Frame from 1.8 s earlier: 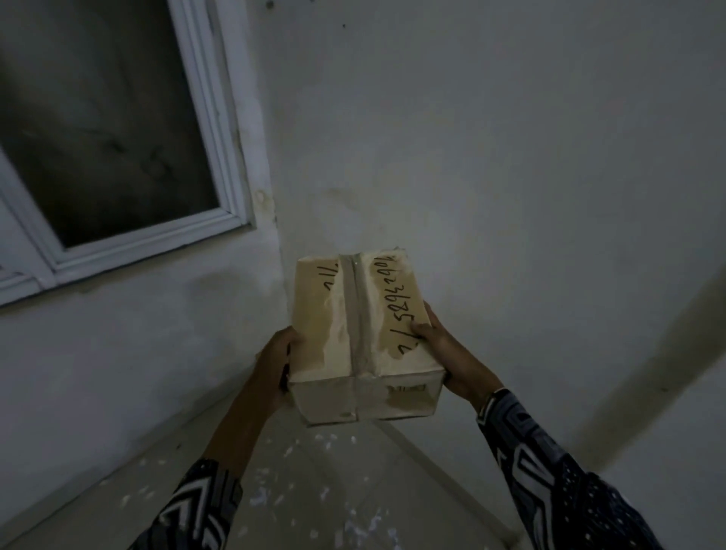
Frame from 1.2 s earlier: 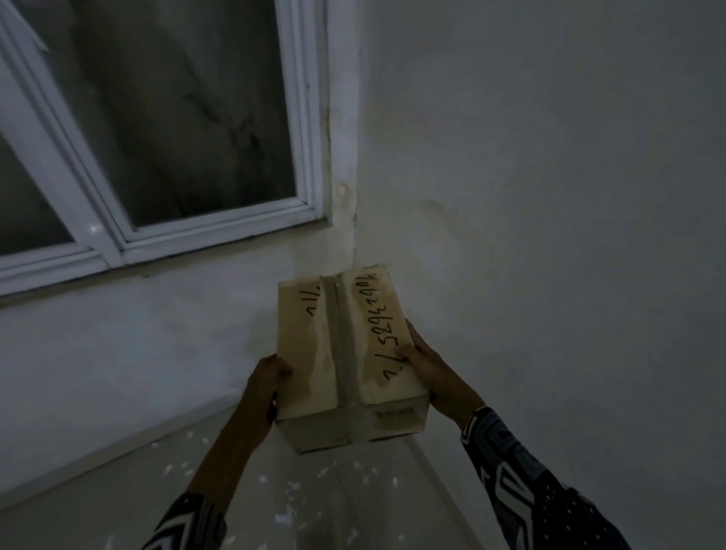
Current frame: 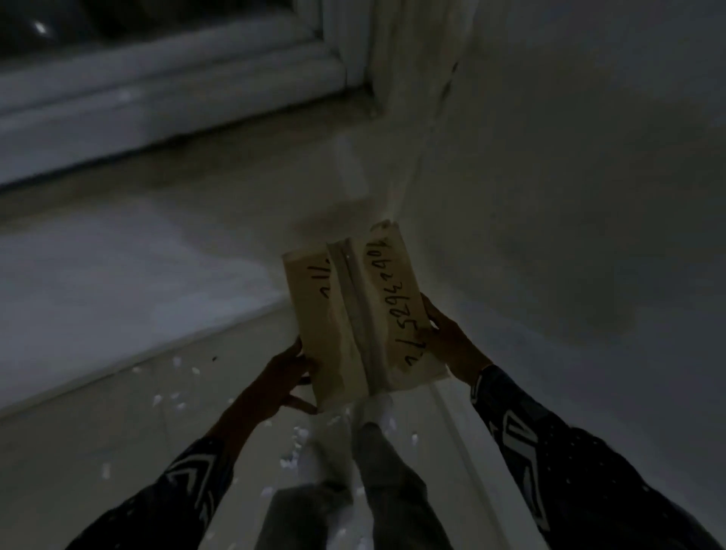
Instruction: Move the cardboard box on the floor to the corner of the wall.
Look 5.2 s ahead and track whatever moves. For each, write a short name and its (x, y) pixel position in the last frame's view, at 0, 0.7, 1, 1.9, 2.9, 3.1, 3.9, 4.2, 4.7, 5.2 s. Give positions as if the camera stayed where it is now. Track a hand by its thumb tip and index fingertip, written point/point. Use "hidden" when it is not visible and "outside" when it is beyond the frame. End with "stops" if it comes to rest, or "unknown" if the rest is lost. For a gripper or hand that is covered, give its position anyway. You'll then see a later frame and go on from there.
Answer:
taped cardboard box with handwriting: (361, 316) (367, 322) (367, 324) (370, 299) (372, 306) stops
left hand: (322, 362)/(307, 335) (349, 348)/(339, 329) (351, 352)/(340, 338) (364, 339)/(362, 338) (353, 340)/(343, 322) (351, 331)/(351, 309) (430, 134)/(457, 21) unknown
right hand: (414, 330)/(420, 294) (399, 328)/(404, 308) (401, 332)/(409, 312) (397, 334)/(396, 341) (404, 323)/(403, 322) (395, 302)/(395, 292) outside/(417, 10) unknown

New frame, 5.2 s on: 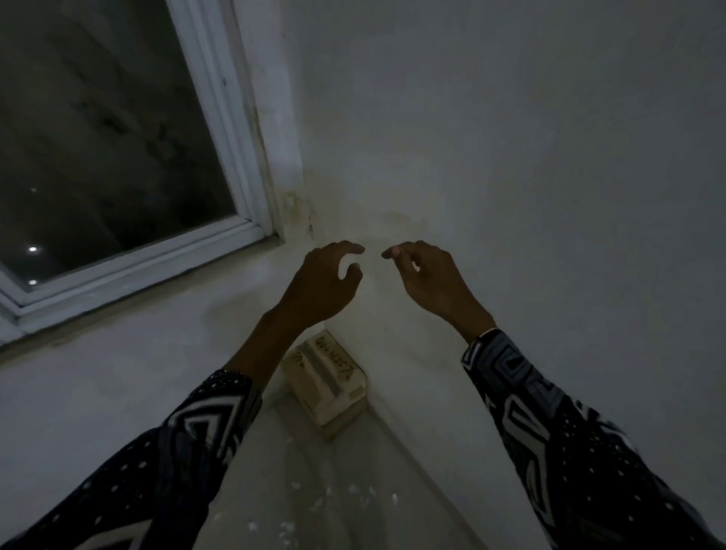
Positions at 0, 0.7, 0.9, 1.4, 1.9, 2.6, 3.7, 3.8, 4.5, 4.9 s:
left hand: (356, 266)/(359, 249) (425, 392)/(443, 380) (469, 456)/(495, 449) outside unknown
right hand: (398, 250)/(384, 256) (493, 420)/(477, 412) (556, 523)/(537, 505) outside unknown

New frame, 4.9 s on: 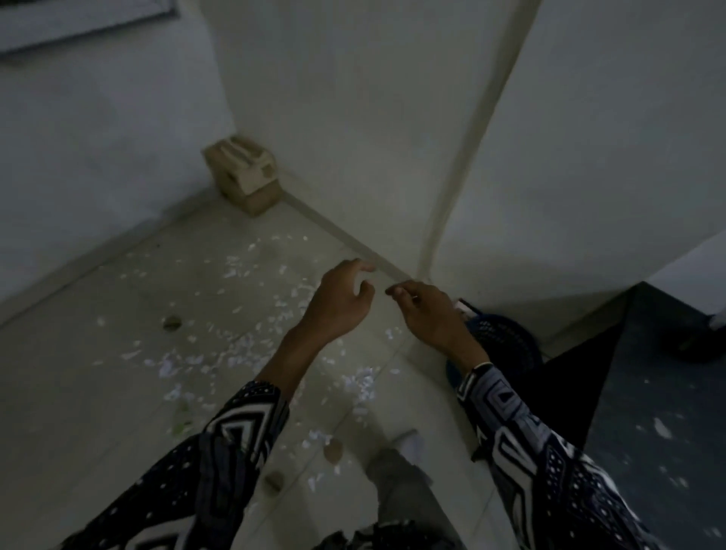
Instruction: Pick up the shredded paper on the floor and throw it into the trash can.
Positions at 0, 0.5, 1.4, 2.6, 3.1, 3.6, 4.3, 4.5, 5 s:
left hand: (367, 281)/(374, 267) (208, 426)/(219, 400) outside/(197, 530) outside outside outside (269, 542)/(273, 544) outside outside
right hand: (398, 286)/(387, 292) (261, 411)/(258, 412) (230, 519)/(230, 517) outside (319, 545)/(320, 547) (292, 518)/(290, 528) (277, 511)/(267, 525) (272, 525)/(273, 532) (268, 535)/(265, 543)

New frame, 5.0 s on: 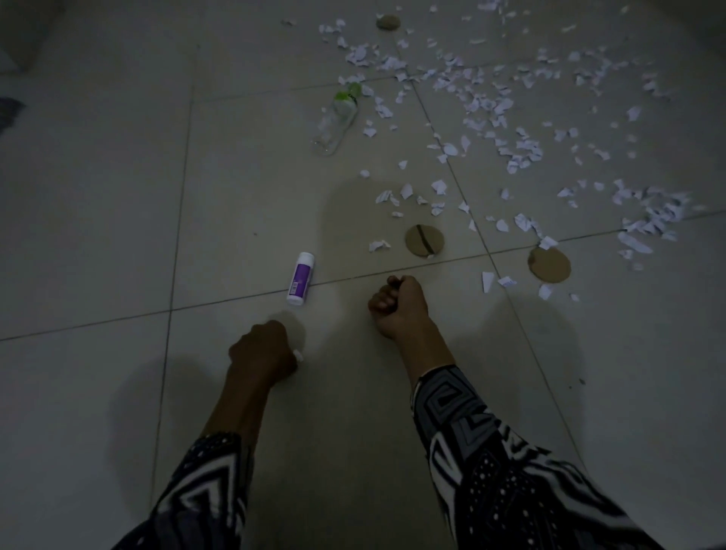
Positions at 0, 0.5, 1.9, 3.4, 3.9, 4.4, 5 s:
cardboard disc with black stripe: (424, 240) (424, 240) (424, 240) (421, 235) (443, 307) (472, 311) (526, 296)
left hand: (300, 360)/(275, 340) (332, 359)/(316, 343) (378, 264)/(381, 263) (418, 239)/(419, 226) (436, 297)/(436, 292) (430, 252)/(428, 235) (551, 245)/(552, 244)
right hand: (395, 286)/(391, 283) (431, 300)/(426, 296) (440, 303)/(438, 314) (461, 289)/(452, 304) (474, 282)/(429, 280) (485, 294)/(459, 291) (541, 278)/(522, 265)

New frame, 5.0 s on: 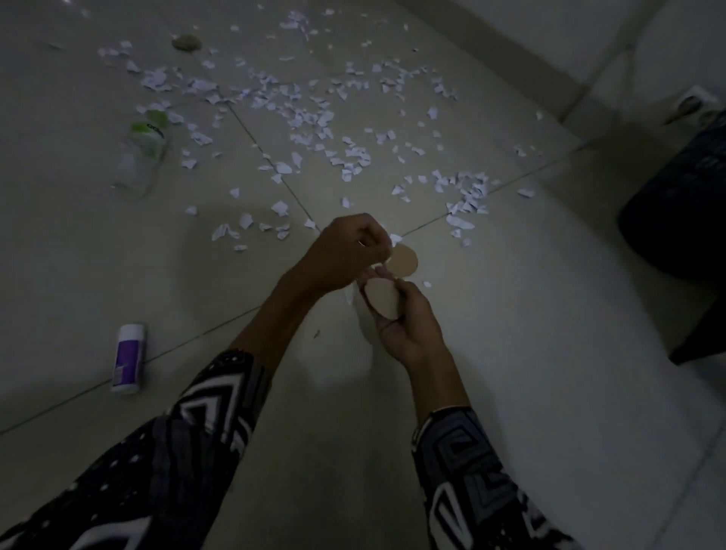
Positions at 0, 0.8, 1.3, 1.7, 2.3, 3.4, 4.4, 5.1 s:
cardboard disc with black stripe: (383, 298) (415, 338) (409, 339) (401, 344) (403, 342) (442, 339) (429, 332) hidden
small bunch of white paper scraps: (405, 286) (405, 286) (405, 286) (405, 286) (405, 286) (405, 286) (413, 276) (389, 292)
left hand: (382, 248)/(382, 247) (354, 294)/(362, 263) (375, 288)/(371, 285) (379, 295)/(375, 287) (377, 298)/(374, 283) (426, 284)/(430, 278) (420, 276)/(410, 283) (396, 285)/(395, 287)
right hand: (388, 280)/(369, 271) (418, 322)/(404, 309) (415, 325)/(399, 314) (410, 327)/(396, 317) (412, 326)/(398, 317) (452, 323)/(441, 312) (434, 320)/(428, 308) (396, 277)/(366, 278)

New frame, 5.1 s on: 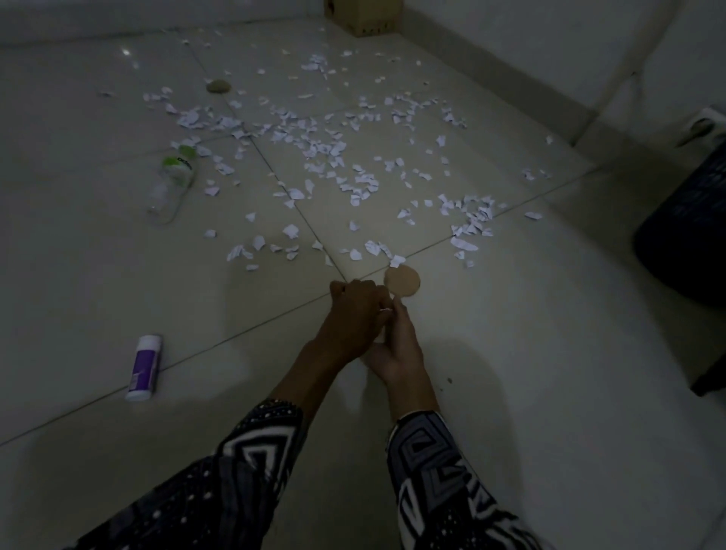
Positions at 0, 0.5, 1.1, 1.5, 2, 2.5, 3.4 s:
cardboard disc with black stripe: hidden hidden (355, 333) (384, 336) (404, 343) (385, 346) (376, 339)
small bunch of white paper scraps: (386, 311) (385, 321) (363, 338) (388, 341) (410, 349) (390, 353) (384, 346)
left hand: (389, 304)/(389, 306) (385, 316)/(386, 305) (244, 270)/(257, 268) (299, 341)/(300, 335) (332, 333)/(329, 334) (336, 349)/(329, 340) (362, 293)/(363, 302)
right hand: (391, 297)/(364, 297) (388, 310)/(365, 310) (362, 317)/(351, 310) (395, 308)/(382, 312) (420, 321)/(404, 318) (391, 342)/(381, 329) (393, 319)/(366, 316)

